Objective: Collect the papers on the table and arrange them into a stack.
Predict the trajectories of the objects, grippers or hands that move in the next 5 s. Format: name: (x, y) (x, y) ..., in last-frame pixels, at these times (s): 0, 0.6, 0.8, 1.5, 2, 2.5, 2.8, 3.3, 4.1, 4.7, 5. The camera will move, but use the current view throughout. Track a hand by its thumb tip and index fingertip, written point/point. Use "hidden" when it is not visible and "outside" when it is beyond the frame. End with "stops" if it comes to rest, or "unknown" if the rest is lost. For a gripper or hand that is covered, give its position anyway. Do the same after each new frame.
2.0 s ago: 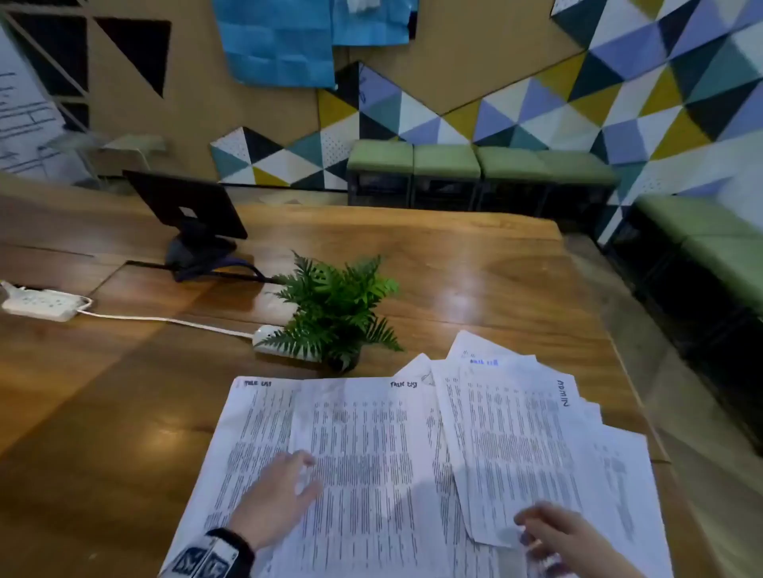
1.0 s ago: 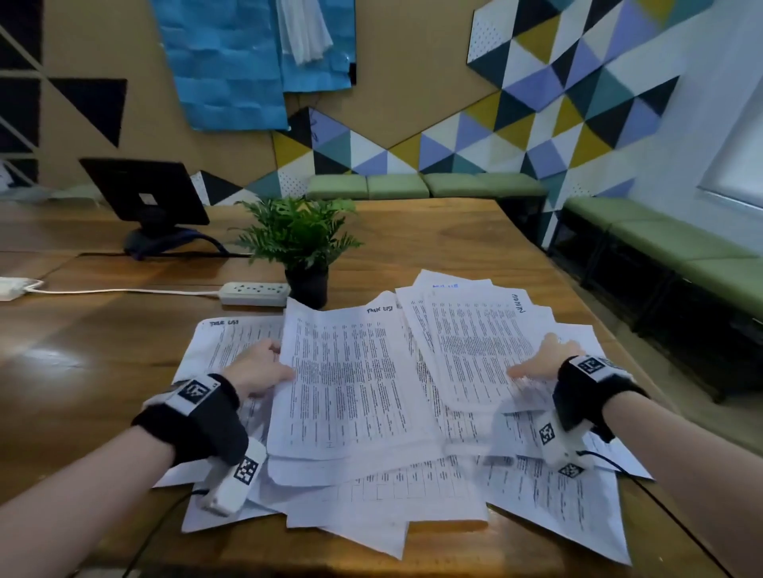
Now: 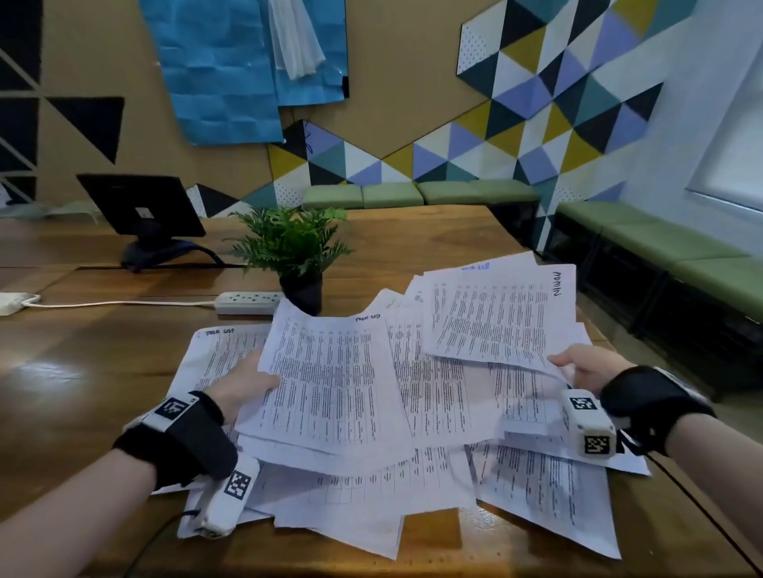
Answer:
stack of printed papers: (498, 319) (606, 242) (611, 200) (407, 400) (435, 346) (520, 405) (509, 412) (492, 403) (587, 297) (436, 412) (395, 411)
printed task list sheet: (328, 375) (345, 378) (349, 379) hidden hidden hidden hidden hidden hidden hidden hidden
left hand: (275, 384)/(290, 361) (293, 385)/(307, 366) (296, 387)/(308, 365) (346, 361)/(329, 360) (382, 344)/(384, 309) (460, 388)/(452, 353) (443, 340)/(442, 345) (383, 357)/(375, 360) (377, 398)/(320, 355) (342, 357)/(323, 359) (352, 372)/(333, 369)
right hand: (551, 363)/(544, 359) (658, 280)/(652, 278) (659, 250)/(668, 250) (463, 374)/(467, 371) (485, 365)/(483, 358) (567, 405)/(622, 398) (574, 411)/(572, 407) (559, 398)/(552, 403) (626, 322)/(637, 305) (491, 389)/(500, 380) (439, 384)/(457, 371)

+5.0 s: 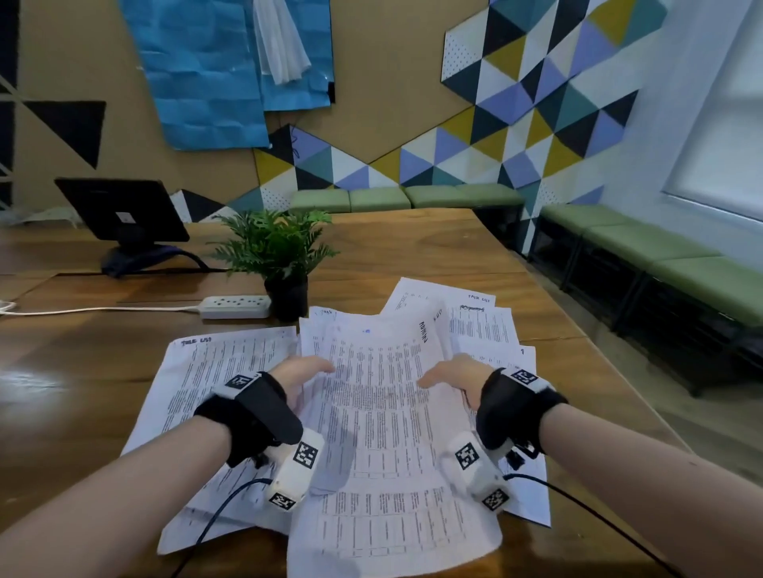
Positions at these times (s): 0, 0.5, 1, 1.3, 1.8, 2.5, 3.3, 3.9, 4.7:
stack of printed papers: (381, 411) (485, 403) (497, 397) (519, 404) (522, 384) (473, 354) (442, 361) (307, 443) (323, 454)
printed paper sheet: hidden (319, 448) (319, 448) (328, 432) (325, 432) (368, 253) hidden hidden hidden
left hand: (337, 373)/(319, 370) (433, 364)/(408, 343) (419, 350)/(415, 336) (335, 365)/(302, 328) (298, 405)/(276, 378) (305, 222)/(317, 205) (398, 333)/(394, 338) (237, 400)/(250, 385) (284, 417)/(284, 410)
right hand: (424, 382)/(442, 369) (514, 387)/(539, 381) (551, 385)/(545, 370) (582, 382)/(568, 377) (584, 370)/(579, 358) (510, 336)/(516, 342) (478, 351)/(482, 352) (384, 399)/(375, 396) (377, 407)/(384, 399)

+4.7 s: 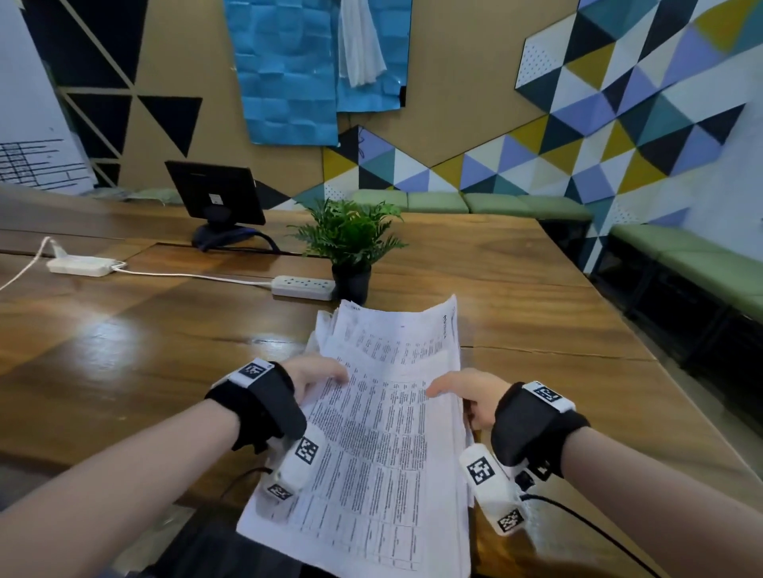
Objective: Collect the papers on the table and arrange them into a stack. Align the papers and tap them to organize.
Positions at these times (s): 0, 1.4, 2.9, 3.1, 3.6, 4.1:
stack of printed papers: (376, 429) (480, 224) (459, 316) (467, 323) (485, 298) (478, 328)
left hand: (344, 389)/(342, 385) (407, 252)/(398, 228) (440, 259)/(461, 245) (422, 258)/(404, 243) (401, 287)/(401, 260) (422, 281)/(430, 233)
right hand: (432, 394)/(438, 388) (527, 250)/(528, 232) (539, 299)/(528, 281) (557, 319)/(548, 301) (559, 318)/(554, 296) (550, 285)/(553, 223)

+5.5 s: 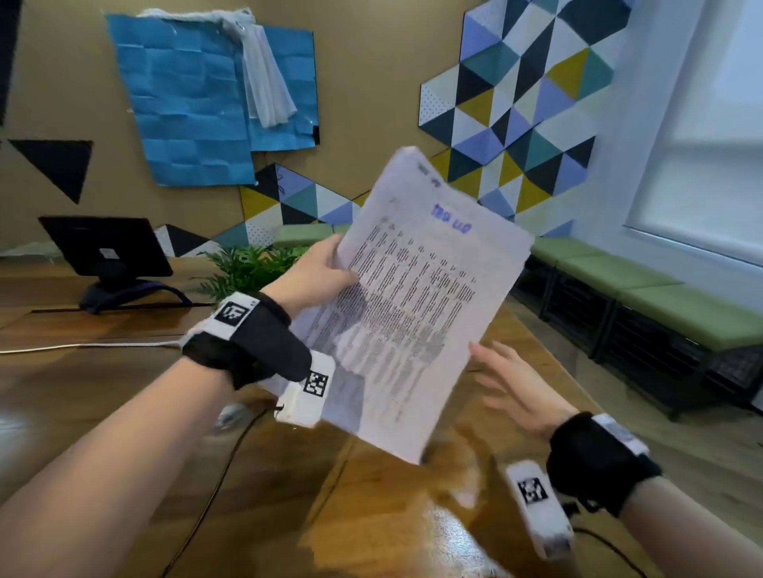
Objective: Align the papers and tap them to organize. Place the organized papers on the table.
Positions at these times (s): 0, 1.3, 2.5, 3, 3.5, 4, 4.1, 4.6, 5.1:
stack of printed papers: (399, 304) (387, 337) (399, 348) (401, 338) stops
left hand: (358, 275)/(359, 249) (340, 325)/(335, 311) (348, 273)/(347, 252) (360, 269)/(317, 229) (345, 335)/(350, 328) (347, 362)/(344, 352) (348, 364)/(346, 352) (361, 295)/(358, 287) (354, 295)/(351, 288)
right hand: (466, 348)/(475, 342) (459, 260)/(456, 241) (469, 263)/(471, 240) (435, 300)/(440, 286) (447, 352)/(442, 336) (442, 360)/(440, 342) (438, 368)/(433, 345) (448, 329)/(449, 309) (454, 288)/(465, 269)

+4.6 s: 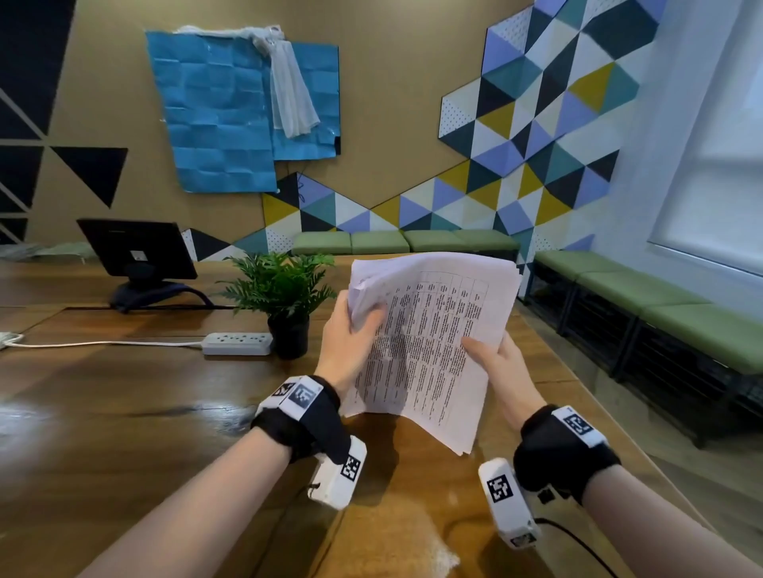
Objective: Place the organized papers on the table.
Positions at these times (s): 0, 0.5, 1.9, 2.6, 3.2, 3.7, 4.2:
stack of printed papers: (423, 348) (420, 343) (422, 347) (418, 338) (413, 357) (414, 446) (415, 449)
left hand: (381, 304)/(379, 296) (374, 304)/(372, 297) (375, 284)/(360, 263) (357, 334)/(366, 327) (357, 356)/(363, 346) (361, 417)/(351, 415) (372, 405)/(360, 407)
right hand: (466, 341)/(468, 321) (474, 300)/(485, 282) (482, 291)/(483, 275) (479, 328)/(475, 324) (473, 367)/(466, 355) (475, 440)/(481, 443) (486, 445)/(483, 449)

